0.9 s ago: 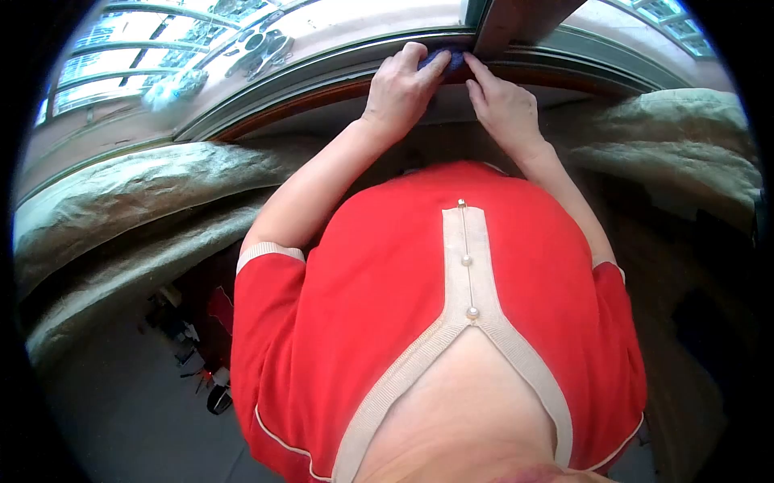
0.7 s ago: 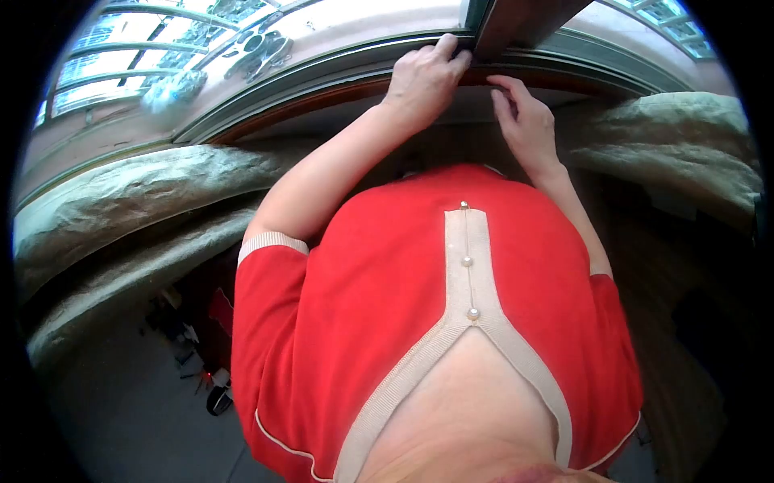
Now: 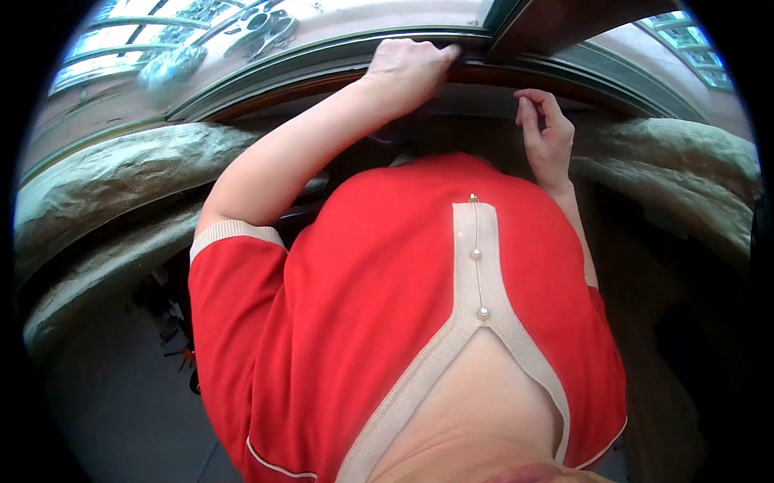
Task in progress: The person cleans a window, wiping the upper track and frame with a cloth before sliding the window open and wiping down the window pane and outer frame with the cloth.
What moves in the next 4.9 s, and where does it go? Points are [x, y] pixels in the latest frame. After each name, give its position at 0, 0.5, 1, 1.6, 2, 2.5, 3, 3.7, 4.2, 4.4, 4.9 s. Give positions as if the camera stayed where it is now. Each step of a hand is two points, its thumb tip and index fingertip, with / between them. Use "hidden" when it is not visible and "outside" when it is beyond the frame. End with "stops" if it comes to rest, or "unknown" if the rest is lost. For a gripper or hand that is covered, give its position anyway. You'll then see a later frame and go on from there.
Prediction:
blue cloth: [389, 124] [405, 138] [364, 133] [470, 113] [359, 144] [279, 142] [233, 160] [217, 162] [210, 166] [208, 167] [197, 166]
left hand: [438, 66]/[449, 52] [461, 68]/[472, 55] [377, 69]/[389, 55] [468, 66]/[470, 60] [382, 72]/[388, 63] [256, 99]/[267, 79] [215, 120]/[225, 99] [193, 130]/[199, 110] [180, 140]/[186, 120] [182, 136]/[186, 121] [153, 166]/[150, 157]
right hand: [524, 103]/[520, 96] [538, 119]/[535, 113] [525, 116]/[523, 111] [519, 129]/[516, 125] [515, 130]/[511, 127] [481, 112]/[477, 110] [477, 100]/[474, 99] [502, 112]/[499, 110] [513, 110]/[510, 110] [519, 109]/[515, 106] [495, 96]/[492, 96]

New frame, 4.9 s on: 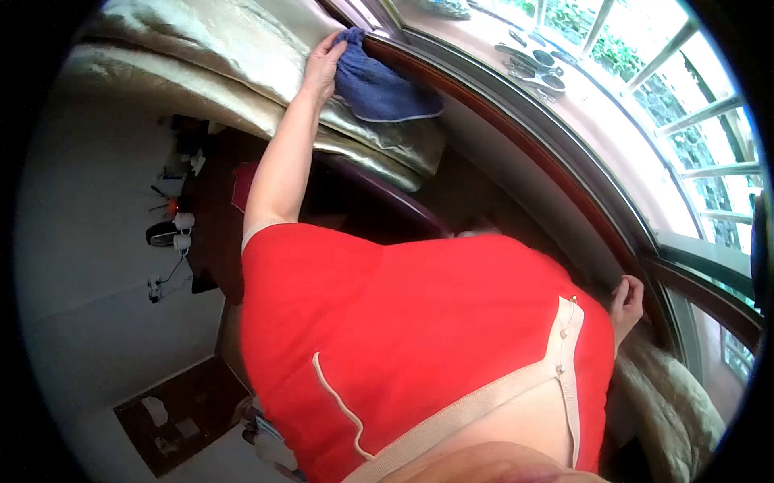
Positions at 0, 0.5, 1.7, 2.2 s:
blue cloth: [379, 87] [386, 95] [412, 95] [425, 105]
left hand: [344, 41]/[348, 32] [355, 46]/[359, 44] [402, 42]/[402, 42] [393, 64]/[397, 59]
right hand: [626, 282]/[624, 278] [620, 268]/[618, 265] [603, 263]/[601, 261] [600, 245]/[597, 244]

